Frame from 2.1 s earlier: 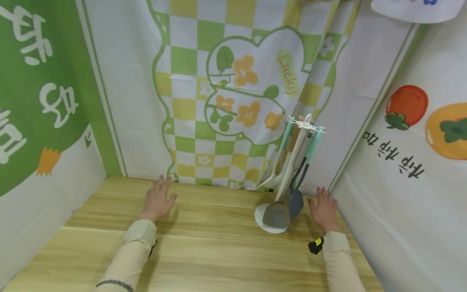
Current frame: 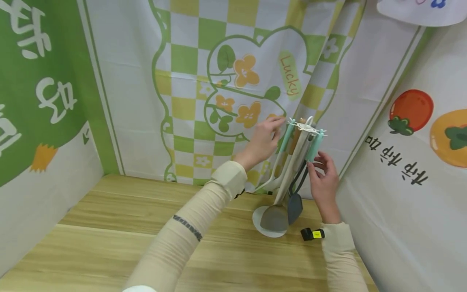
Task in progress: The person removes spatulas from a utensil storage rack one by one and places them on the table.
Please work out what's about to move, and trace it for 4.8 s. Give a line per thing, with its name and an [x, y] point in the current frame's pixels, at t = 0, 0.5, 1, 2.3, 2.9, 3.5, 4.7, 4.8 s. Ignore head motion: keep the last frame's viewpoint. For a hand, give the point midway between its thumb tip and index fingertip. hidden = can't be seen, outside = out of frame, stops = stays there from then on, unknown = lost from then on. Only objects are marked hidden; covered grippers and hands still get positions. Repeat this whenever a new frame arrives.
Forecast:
dark spatula with teal handle: [304, 177] [305, 177] [305, 177] [315, 179] [313, 188] [311, 199] [308, 221] [308, 222]
left hand: [276, 125] [285, 127] [285, 131] stops
right hand: [305, 157] [303, 158] [302, 157] [314, 156] [312, 166] [309, 175] [303, 191] [303, 192]

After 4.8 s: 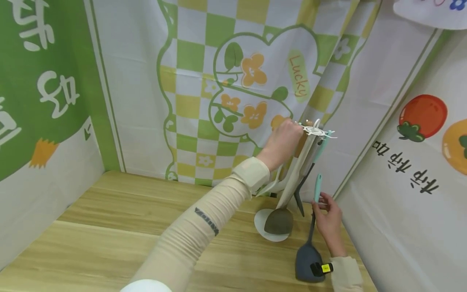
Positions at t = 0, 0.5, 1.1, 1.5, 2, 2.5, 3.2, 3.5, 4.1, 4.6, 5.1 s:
dark spatula with teal handle: [312, 227] [312, 235] [310, 239] [308, 241] [307, 244] [307, 244] [306, 246] stops
right hand: [307, 196] [306, 202] [301, 206] [298, 209] [297, 212] [297, 213] [294, 216] [293, 218] [292, 219] stops

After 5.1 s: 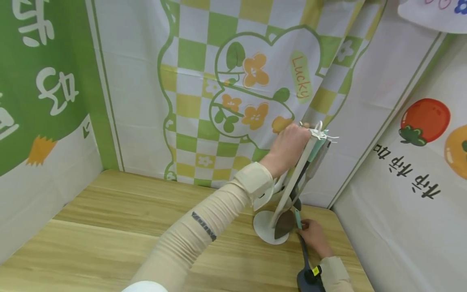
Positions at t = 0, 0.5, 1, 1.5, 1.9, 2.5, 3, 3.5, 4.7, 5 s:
steel spatula: [303, 188] [303, 188] [303, 188] [303, 188] [303, 188] [303, 188] [315, 192] [317, 199] [322, 206] [323, 208]
left hand: [295, 139] [300, 138] [303, 139] [302, 131] [300, 130] [300, 133] stops
right hand: [292, 224] [291, 224] [295, 223] [315, 199] [314, 184] [304, 170] [306, 167] [306, 166] [311, 165] [313, 167]

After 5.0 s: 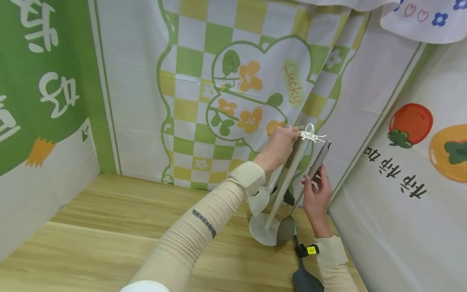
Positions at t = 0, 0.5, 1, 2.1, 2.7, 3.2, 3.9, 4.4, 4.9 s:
steel spatula: [304, 191] [305, 192] [308, 194] [322, 201] [327, 204] [332, 209] [339, 223] [341, 226] [344, 233]
right hand: [305, 168] [308, 168] [311, 170] [322, 175] [325, 177] [330, 180] [334, 187] [337, 189] [339, 194]

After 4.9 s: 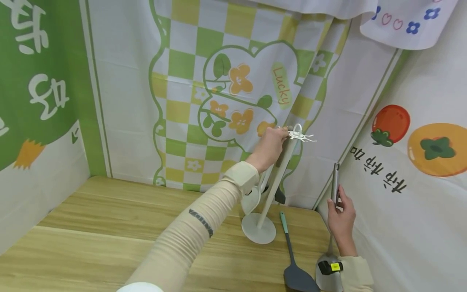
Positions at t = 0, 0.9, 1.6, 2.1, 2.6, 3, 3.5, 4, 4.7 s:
steel spatula: [333, 228] [333, 233] [330, 238] [327, 239] [324, 239] [322, 240] [321, 242] [319, 243] [317, 245]
right hand: [327, 191] [321, 198] [316, 203] [314, 208] [309, 209] [307, 212] [306, 219] [304, 226] [303, 229]

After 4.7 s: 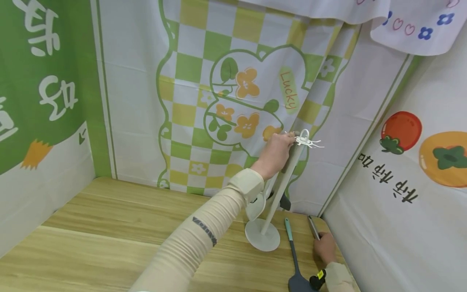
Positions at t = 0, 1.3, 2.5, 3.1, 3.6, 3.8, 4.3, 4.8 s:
white spatula with teal handle: [267, 181] [267, 181] [267, 181] [267, 181] [273, 170] [272, 170] [271, 170] [268, 170]
left hand: [288, 142] [288, 142] [286, 138] [276, 141] [273, 151] stops
right hand: [308, 237] [308, 240] [321, 202] [318, 148] [305, 143] stops

